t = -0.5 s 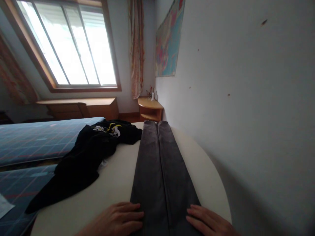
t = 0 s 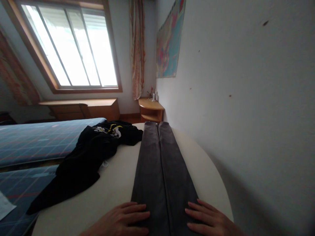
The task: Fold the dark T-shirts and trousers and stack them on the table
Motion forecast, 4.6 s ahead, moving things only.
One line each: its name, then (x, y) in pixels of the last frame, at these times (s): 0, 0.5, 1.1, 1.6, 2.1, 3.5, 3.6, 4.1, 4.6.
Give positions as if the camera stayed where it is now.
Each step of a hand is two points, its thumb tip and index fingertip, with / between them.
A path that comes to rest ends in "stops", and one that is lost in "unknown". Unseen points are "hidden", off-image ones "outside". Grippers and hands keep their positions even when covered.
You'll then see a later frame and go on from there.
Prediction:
dark grey trousers: (163, 175) (162, 177) (162, 157) stops
left hand: outside/(151, 235) (135, 215)/(148, 208) (147, 132)/(151, 129) (149, 136)/(149, 135) (158, 143)/(155, 139) unknown
right hand: outside/(187, 227) (205, 206)/(195, 199) (178, 134)/(176, 136) (171, 140)/(174, 139) (162, 144)/(165, 143) (161, 141)/(159, 139) (161, 140)/(159, 139) (162, 138)/(161, 139) (164, 147)/(163, 144)

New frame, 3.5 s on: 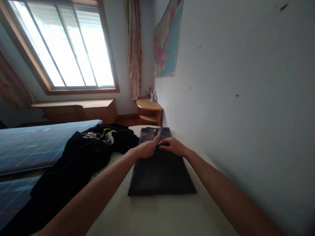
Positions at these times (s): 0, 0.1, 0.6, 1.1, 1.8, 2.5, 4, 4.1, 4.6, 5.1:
dark grey trousers: (160, 164) (160, 164) (160, 164) (159, 162) (159, 163) (158, 199) (157, 192) (157, 189) (157, 176) (157, 176)
right hand: (159, 148)/(158, 146) (159, 147)/(158, 146) (160, 144)/(159, 144) (164, 154)/(162, 151) (178, 190)/(173, 190) outside (166, 156)/(160, 154) (165, 149)/(159, 148) (162, 138)/(158, 136) (164, 141)/(160, 140)

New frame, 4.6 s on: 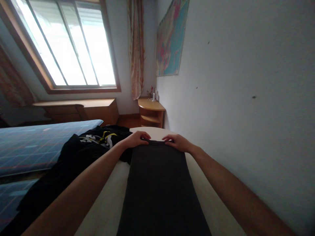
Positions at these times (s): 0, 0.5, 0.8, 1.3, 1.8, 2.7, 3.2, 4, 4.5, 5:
dark grey trousers: (160, 187) (160, 185) (160, 186) (161, 194) (161, 194) (161, 194) (161, 194) (161, 189) stops
left hand: (149, 144)/(150, 139) (145, 147)/(146, 143) (147, 146)/(148, 141) (155, 159)/(154, 149) (143, 158)/(142, 149) (147, 170)/(145, 158) (133, 156)/(132, 153) (141, 154)/(138, 143) (141, 153)/(141, 144) (142, 151)/(143, 148)
right hand: (166, 143)/(162, 141) (168, 146)/(163, 144) (165, 146)/(162, 144) (162, 153)/(162, 145) (170, 155)/(170, 148) (165, 175)/(164, 161) (168, 164)/(168, 160) (173, 151)/(175, 148) (173, 152)/(173, 149) (176, 151)/(174, 146)

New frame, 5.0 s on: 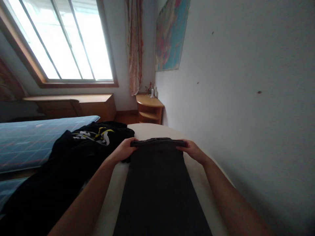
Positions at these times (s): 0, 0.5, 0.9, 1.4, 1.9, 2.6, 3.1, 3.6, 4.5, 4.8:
dark grey trousers: (159, 186) (161, 199) (162, 221) (161, 217) (162, 221) outside outside outside (162, 219) (162, 216)
left hand: (140, 148)/(141, 145) (135, 160)/(134, 152) (114, 215)/(121, 207) outside/(119, 231) outside (152, 191)/(155, 173) (147, 191)/(143, 172) (123, 181)/(128, 174) (125, 179)/(129, 178) (124, 179)/(129, 178)
right hand: (176, 148)/(173, 143) (188, 162)/(181, 149) (207, 212)/(189, 195) outside/(186, 221) outside/(190, 235) (154, 202)/(151, 177) (154, 207)/(159, 176) (191, 170)/(183, 168) (189, 180)/(183, 178) (190, 179)/(184, 178)

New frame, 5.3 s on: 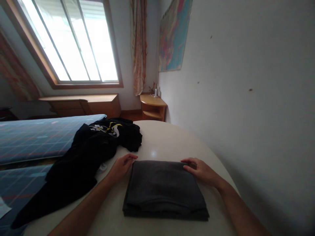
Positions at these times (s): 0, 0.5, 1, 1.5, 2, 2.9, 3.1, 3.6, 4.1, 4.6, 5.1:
dark grey trousers: (164, 188) (164, 188) (165, 189) (170, 175) (186, 145) (192, 138) stops
left hand: (133, 158)/(137, 159) (145, 179)/(149, 165) (139, 166)/(140, 160) (138, 159)/(140, 156) (138, 163)/(141, 157) (139, 163)/(141, 157) (138, 163)/(141, 157) (138, 163)/(141, 157) (138, 164)/(142, 157) (129, 155)/(132, 148) (105, 141)/(99, 133)
right hand: (183, 167)/(181, 163) (182, 165)/(181, 164) (155, 164)/(159, 164) (164, 153)/(169, 155) (188, 134)/(193, 138) (181, 143)/(177, 135) (181, 140)/(178, 133) (178, 143)/(177, 138) (162, 162)/(162, 152) (162, 162)/(162, 152) unknown

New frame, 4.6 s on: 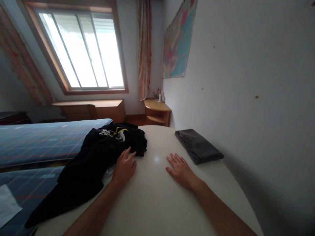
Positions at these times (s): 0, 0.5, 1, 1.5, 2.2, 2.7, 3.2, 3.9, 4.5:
black T-shirt with white and yellow print: (98, 151) (98, 151) (97, 145) (104, 149) (115, 150) (108, 141) (102, 123) (102, 145) (100, 152)
plain black garment: (137, 142) (137, 142) (136, 143) (137, 148) (147, 184) (151, 185) (152, 183) (158, 184) (163, 175)
left hand: (134, 160)/(137, 153) (112, 145)/(107, 138) (114, 142)/(115, 142) (147, 161)/(148, 162) (135, 158)/(136, 147) (115, 135)/(116, 136) (68, 85)/(71, 86) (125, 135)/(122, 131) (165, 232)/(169, 205)

